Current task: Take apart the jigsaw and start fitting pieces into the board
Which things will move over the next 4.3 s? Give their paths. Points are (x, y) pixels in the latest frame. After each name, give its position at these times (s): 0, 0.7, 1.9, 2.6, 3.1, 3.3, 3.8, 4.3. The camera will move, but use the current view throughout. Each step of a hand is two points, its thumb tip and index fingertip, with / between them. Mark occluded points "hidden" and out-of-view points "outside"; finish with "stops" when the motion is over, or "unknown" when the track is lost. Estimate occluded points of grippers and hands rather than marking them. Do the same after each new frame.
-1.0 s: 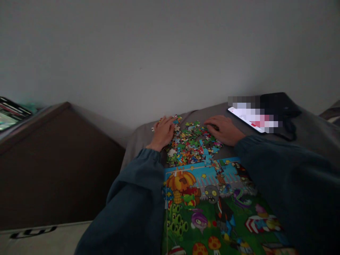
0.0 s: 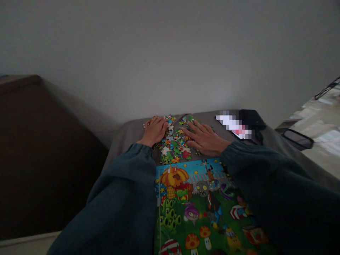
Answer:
right hand: (186, 144)/(181, 130) (188, 145)/(182, 133) (181, 152)/(189, 147) (187, 139)/(189, 137) (221, 126)/(224, 115) unknown

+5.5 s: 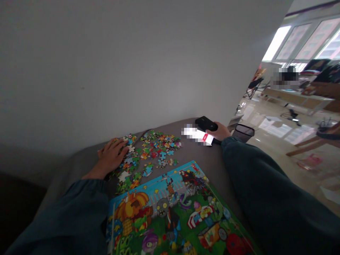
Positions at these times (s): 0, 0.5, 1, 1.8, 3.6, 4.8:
smartphone with lit screen: (200, 135) (199, 134) (196, 133) (194, 130) (198, 133) (198, 133)
right hand: (206, 131)/(211, 125) (198, 137)/(202, 122) (193, 137)/(198, 121) (189, 134)/(194, 122) unknown

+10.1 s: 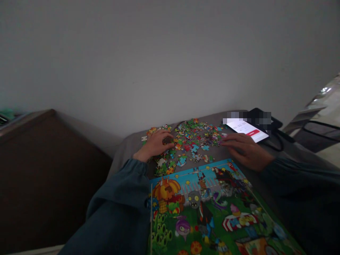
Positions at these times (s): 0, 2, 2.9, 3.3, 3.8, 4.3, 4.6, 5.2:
left hand: (171, 141)/(171, 137) (127, 135)/(123, 132) (158, 131)/(158, 131) (163, 132)/(163, 132) (161, 139)/(161, 136) (163, 135)/(164, 133) (164, 147)/(164, 143) (169, 139)/(167, 143)

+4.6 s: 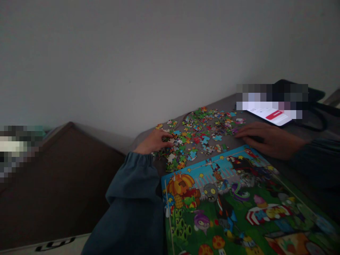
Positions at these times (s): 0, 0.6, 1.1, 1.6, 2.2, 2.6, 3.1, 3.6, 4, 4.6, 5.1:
left hand: (173, 142)/(173, 138) (177, 134)/(175, 137) (159, 136)/(158, 135) (162, 141)/(161, 136) (174, 139)/(174, 136) (161, 139)/(158, 137) (160, 131)/(157, 132) (169, 144)/(173, 136) (164, 139)/(166, 134) (161, 140)/(160, 137) (158, 138)/(156, 141)

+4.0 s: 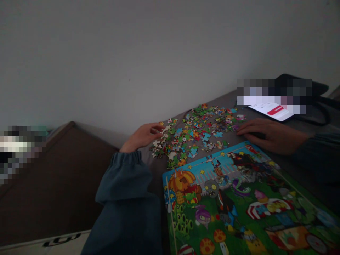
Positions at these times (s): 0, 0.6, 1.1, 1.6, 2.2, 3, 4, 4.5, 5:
left hand: (164, 137)/(166, 132) (161, 137)/(161, 135) (158, 136)/(156, 139) (161, 141)/(158, 143) (163, 144)/(162, 136) (161, 143)/(159, 139) (162, 147)/(156, 147) (158, 146)/(156, 140) (157, 164)/(157, 151)

